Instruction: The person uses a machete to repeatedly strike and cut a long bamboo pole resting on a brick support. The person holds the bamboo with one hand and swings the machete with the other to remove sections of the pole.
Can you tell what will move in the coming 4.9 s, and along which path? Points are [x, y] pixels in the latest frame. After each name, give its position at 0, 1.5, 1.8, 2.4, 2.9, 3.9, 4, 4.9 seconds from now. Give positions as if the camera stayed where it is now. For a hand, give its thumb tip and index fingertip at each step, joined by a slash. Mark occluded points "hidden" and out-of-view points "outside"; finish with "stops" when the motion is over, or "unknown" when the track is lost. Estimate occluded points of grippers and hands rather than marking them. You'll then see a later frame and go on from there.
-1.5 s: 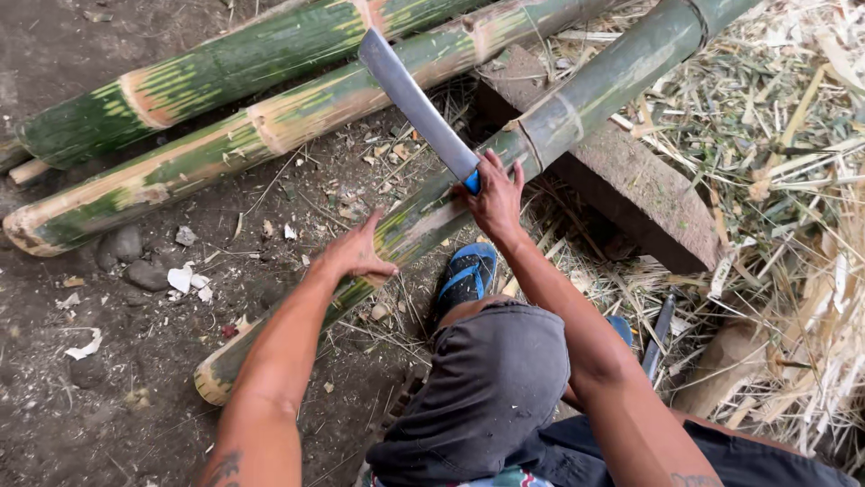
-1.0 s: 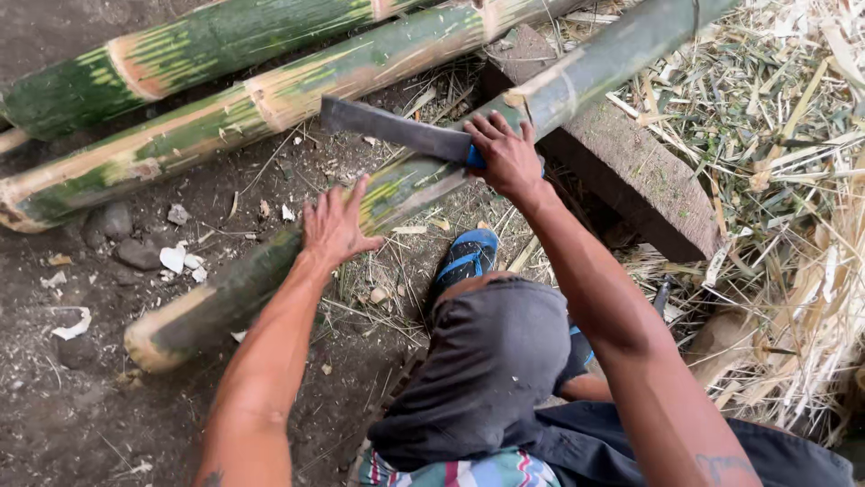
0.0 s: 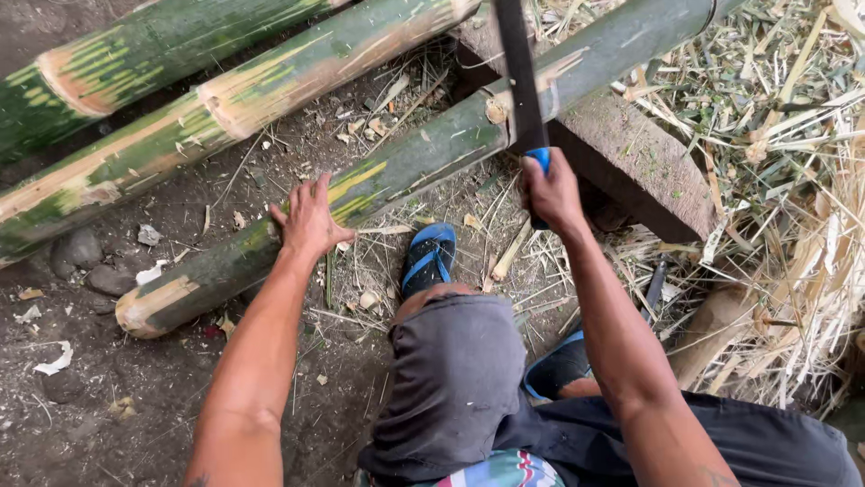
machete with blue handle: [526, 101] [654, 75] [532, 92] [622, 74] [654, 79] [504, 116] [498, 110] [510, 111]
right hand: [528, 160]/[534, 162] [602, 114]/[605, 115] [527, 155]/[532, 154] [584, 120]/[584, 119] [599, 118]/[602, 121] [538, 137]/[539, 144] [508, 156]/[513, 161] [517, 154]/[521, 161]

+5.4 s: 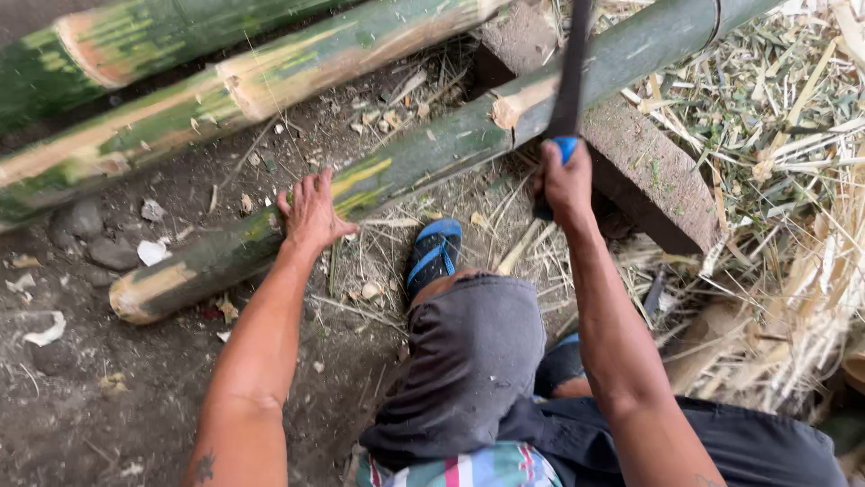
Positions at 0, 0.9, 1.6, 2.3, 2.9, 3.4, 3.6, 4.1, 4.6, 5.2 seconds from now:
machete with blue handle: [570, 92] [565, 115] [610, 135] [635, 128] [681, 131] [581, 140] [513, 193] [584, 142] [582, 142] [557, 166]
long green bamboo pole: [427, 154] [446, 170] [406, 191] [406, 192] [403, 204] [411, 200] [412, 205] [420, 200] [424, 203] [431, 213]
left hand: [358, 234]/[326, 164] [396, 237]/[394, 161] [397, 199]/[387, 165] [412, 212]/[392, 155] [408, 182]/[390, 164] [437, 211]/[423, 150] [442, 207]/[426, 149] [446, 205]/[429, 148] [453, 179]/[430, 160] [468, 206]/[437, 156]
right hand: [532, 150]/[538, 153] [564, 191]/[590, 177] [612, 196]/[632, 206] [622, 176]/[639, 192] [660, 188]/[675, 195] [574, 206]/[596, 213] [574, 211]/[599, 217] [585, 206]/[595, 219] [593, 202]/[610, 211] [590, 227]/[619, 223]

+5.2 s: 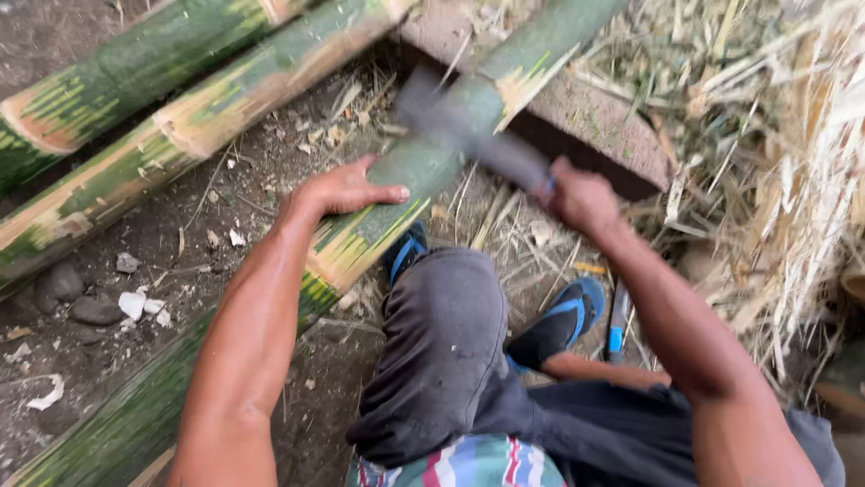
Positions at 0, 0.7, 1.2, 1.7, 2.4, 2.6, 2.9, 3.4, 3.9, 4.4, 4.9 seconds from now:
machete with blue handle: [487, 146] [514, 111] [489, 139] [606, 79] [461, 170] [511, 118] [577, 83] [526, 121] [572, 90] [570, 93] [514, 128]
long green bamboo pole: [374, 214] [381, 217] [385, 214] [393, 223] [382, 199] [383, 195] [383, 195] [380, 188] [386, 198] [399, 199] [400, 200]
left hand: [403, 198]/[373, 160] [412, 210]/[377, 157] [420, 215]/[381, 156] [418, 210]/[389, 169] [415, 193]/[387, 140] [412, 188]/[381, 129] [413, 188]/[387, 132] [413, 175]/[391, 131] [420, 190]/[389, 128] [428, 202]/[391, 131] [433, 202]/[395, 131]
right hand: [530, 196]/[557, 187] [534, 163]/[564, 169] [536, 174]/[561, 171] [603, 123]/[619, 155] [519, 194]/[542, 189] [530, 172]/[554, 174] [575, 126]/[586, 147] [548, 153]/[567, 160] [563, 131]/[573, 152] [563, 137]/[578, 154] [567, 153]/[584, 158]

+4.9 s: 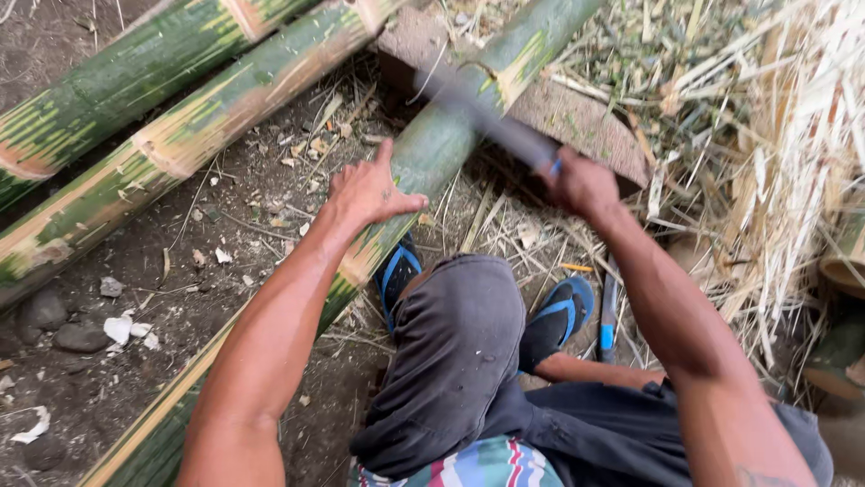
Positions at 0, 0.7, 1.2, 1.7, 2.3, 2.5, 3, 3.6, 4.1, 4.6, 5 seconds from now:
machete with blue handle: [500, 129] [522, 125] [556, 113] [463, 175] [600, 92] [463, 172] [554, 100] [584, 122] [520, 119] [478, 159] [576, 95]
left hand: [422, 207]/[380, 138] [428, 210]/[384, 137] [409, 199]/[384, 176] [404, 212]/[386, 142] [405, 210]/[385, 144] [406, 208]/[384, 143] [403, 208]/[384, 150] [410, 205]/[391, 142] [418, 217]/[388, 140] [424, 220]/[389, 148] [426, 222]/[392, 140]
right hand: [553, 152]/[571, 155] [556, 150]/[576, 159] [561, 171]/[587, 174] [523, 192]/[548, 186] [588, 136]/[600, 153] [517, 203]/[541, 200] [552, 155]/[561, 168] [575, 148]/[578, 159] [552, 168]/[575, 172] [532, 191]/[556, 186] [583, 136]/[597, 152]

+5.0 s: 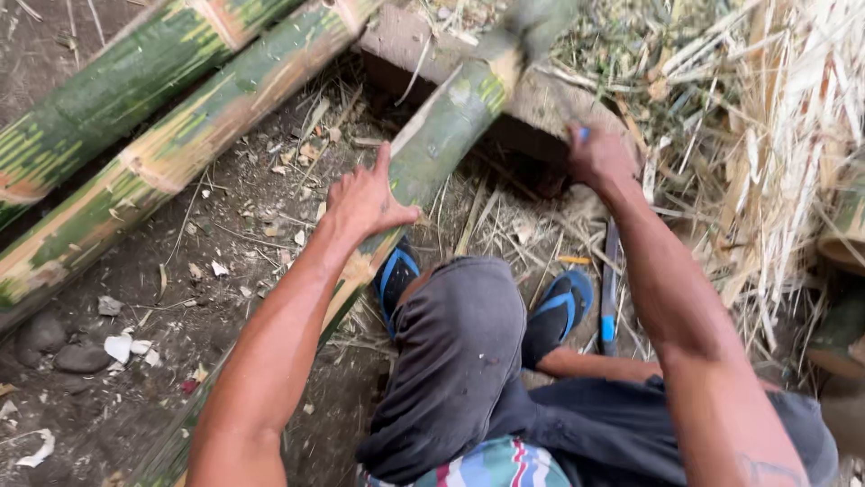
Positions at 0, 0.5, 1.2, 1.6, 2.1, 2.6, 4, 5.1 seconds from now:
machete with blue handle: [560, 92] [540, 114] [468, 163] [501, 130] [487, 139] [544, 118] [569, 91] [545, 113]
left hand: [417, 224]/[380, 144] [403, 200]/[393, 170] [414, 216]/[376, 143] [416, 217]/[377, 146] [415, 216]/[379, 155] [408, 198]/[391, 166] [419, 232]/[392, 157] [426, 237]/[393, 166]
right hand: [569, 131]/[584, 147] [552, 174]/[578, 165] [528, 178]/[552, 171] [537, 188]/[556, 188] [526, 181]/[546, 178] [555, 170]/[573, 175] [554, 147]/[572, 156] [563, 155]/[594, 157]

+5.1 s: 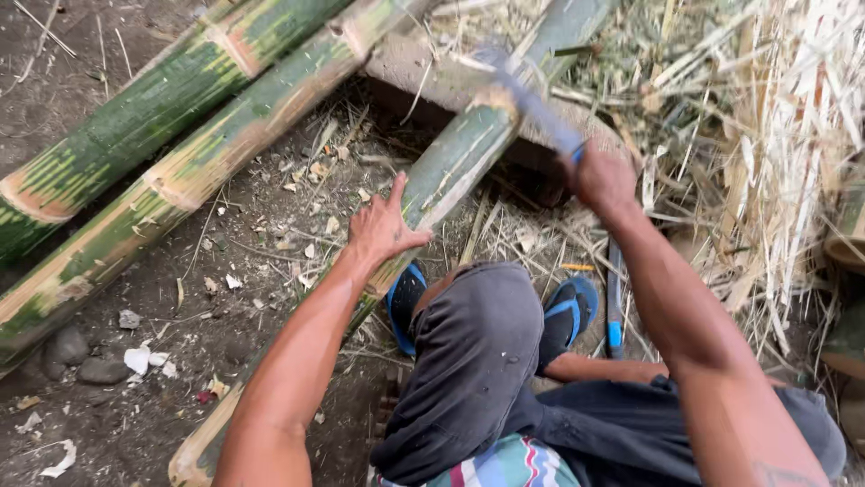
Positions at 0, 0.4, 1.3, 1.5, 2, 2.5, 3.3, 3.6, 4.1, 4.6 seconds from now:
machete with blue handle: [541, 115] [567, 154] [536, 161] [536, 161] [536, 161] [536, 161] [519, 166] [514, 49] [501, 48] [435, 78]
long green bamboo pole: [408, 223] [382, 202] [379, 199] [372, 214] [351, 223] [343, 238] [342, 241] [341, 238] stops
left hand: [428, 238]/[395, 170] [437, 207]/[406, 130] [443, 187]/[420, 110] [420, 221]/[398, 148] [416, 201]/[378, 132] [380, 251]/[344, 181] [372, 261]/[328, 201] [368, 257]/[318, 204] stops
right hand: [561, 156]/[591, 158] [538, 210]/[565, 214] [490, 98]/[460, 100] [463, 130]/[440, 133] [449, 136]/[439, 137] [399, 192]/[393, 190] [504, 216]/[526, 204] [509, 105]/[516, 98] [503, 99]/[502, 91] [480, 127]/[481, 133]

